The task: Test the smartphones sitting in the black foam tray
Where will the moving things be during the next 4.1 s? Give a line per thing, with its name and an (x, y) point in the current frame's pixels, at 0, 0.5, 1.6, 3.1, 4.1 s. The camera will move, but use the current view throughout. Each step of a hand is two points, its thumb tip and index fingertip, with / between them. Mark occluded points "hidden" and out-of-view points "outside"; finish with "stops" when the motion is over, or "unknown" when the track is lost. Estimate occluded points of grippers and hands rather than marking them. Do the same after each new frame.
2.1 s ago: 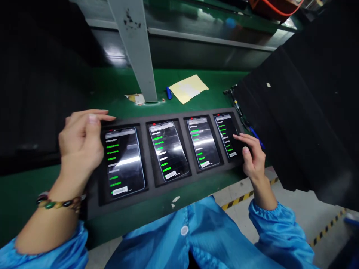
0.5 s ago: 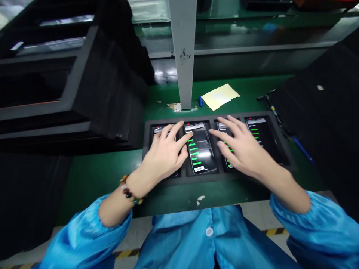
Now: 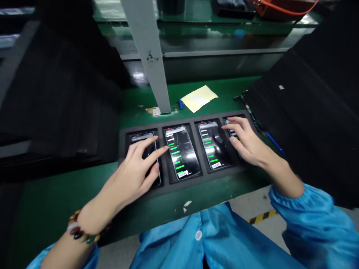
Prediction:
left hand: (156, 163)/(167, 147) (168, 172)/(181, 160) (132, 159)/(142, 147) (130, 154)/(135, 142) (134, 154)/(126, 137)
right hand: (229, 139)/(222, 128) (259, 145)/(245, 135) (195, 152)/(180, 145) (262, 142)/(249, 133) (203, 165)/(189, 157)

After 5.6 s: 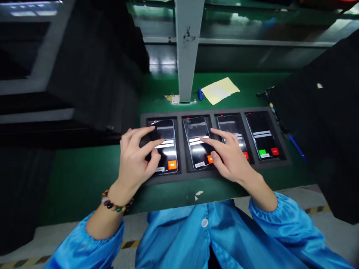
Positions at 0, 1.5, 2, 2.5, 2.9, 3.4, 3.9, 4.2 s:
black smartphone: (199, 142) (199, 142) (199, 142) (199, 142) (203, 141) (208, 140) (203, 141) (203, 141)
right hand: (215, 153)/(202, 140) (273, 145)/(278, 130) (257, 150)/(259, 135) (232, 151)/(240, 136) (236, 151)/(241, 136) (239, 152)/(245, 134) (264, 172)/(254, 155) (232, 175)/(222, 157)

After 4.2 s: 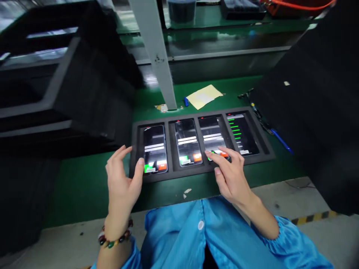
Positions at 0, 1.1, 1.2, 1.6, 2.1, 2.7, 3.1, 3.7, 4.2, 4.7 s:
left hand: (142, 161)/(133, 148) (141, 151)/(138, 138) (142, 152)/(139, 140) (140, 152)/(140, 142) (141, 156)/(134, 144) (141, 155)/(134, 143) (164, 136)/(158, 118) (159, 136)/(154, 117) (158, 136)/(154, 120) (157, 138)/(155, 121)
right hand: (213, 170)/(201, 154) (258, 149)/(247, 140) (258, 149)/(247, 140) (239, 151)/(228, 141) (204, 159)/(191, 150) (250, 131)/(245, 122) (247, 121)/(244, 115) (252, 122)/(247, 119) (257, 122)/(247, 124) (253, 125)/(250, 125)

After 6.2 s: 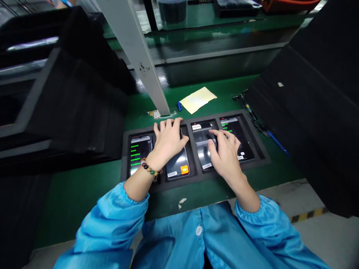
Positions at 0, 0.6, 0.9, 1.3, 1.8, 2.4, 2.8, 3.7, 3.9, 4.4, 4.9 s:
left hand: (183, 135)/(182, 120) (181, 138)/(179, 120) (171, 133)/(169, 115) (132, 158)/(129, 145) (133, 167)/(136, 155) (156, 165)/(163, 155) (185, 156)/(192, 145) (171, 150)/(174, 143) (171, 146)/(175, 136) (137, 157)/(142, 146) (117, 181)/(125, 169)
right hand: (211, 141)/(208, 133) (209, 142)/(210, 136) (210, 142)/(210, 135) (229, 143)/(225, 134) (250, 150)/(243, 138) (244, 142)/(235, 132) (253, 154)/(242, 143) (253, 161)/(242, 150) (252, 162)/(240, 151) (234, 167)/(221, 156) (190, 174)/(175, 165)

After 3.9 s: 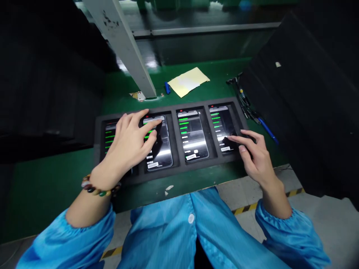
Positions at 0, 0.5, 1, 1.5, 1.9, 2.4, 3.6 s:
left hand: (155, 132)/(161, 122) (113, 144)/(120, 131) (92, 171)/(102, 158) (96, 174)/(111, 161) (94, 177)/(112, 162) (87, 161)/(95, 146) (102, 161)/(97, 148)
right hand: (240, 148)/(230, 137) (222, 154)/(210, 142) (176, 162)/(159, 153) (189, 154)/(175, 144) (205, 148)/(191, 136) (249, 127)/(244, 114) (220, 162)/(208, 150)

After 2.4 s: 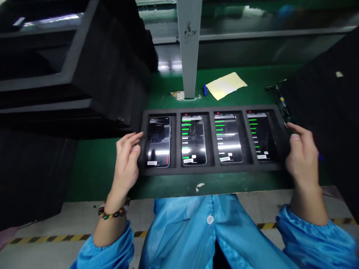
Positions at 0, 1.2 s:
left hand: (138, 146)/(143, 134) (149, 148)/(146, 136)
right hand: (295, 136)/(289, 122) (258, 168)/(246, 154)

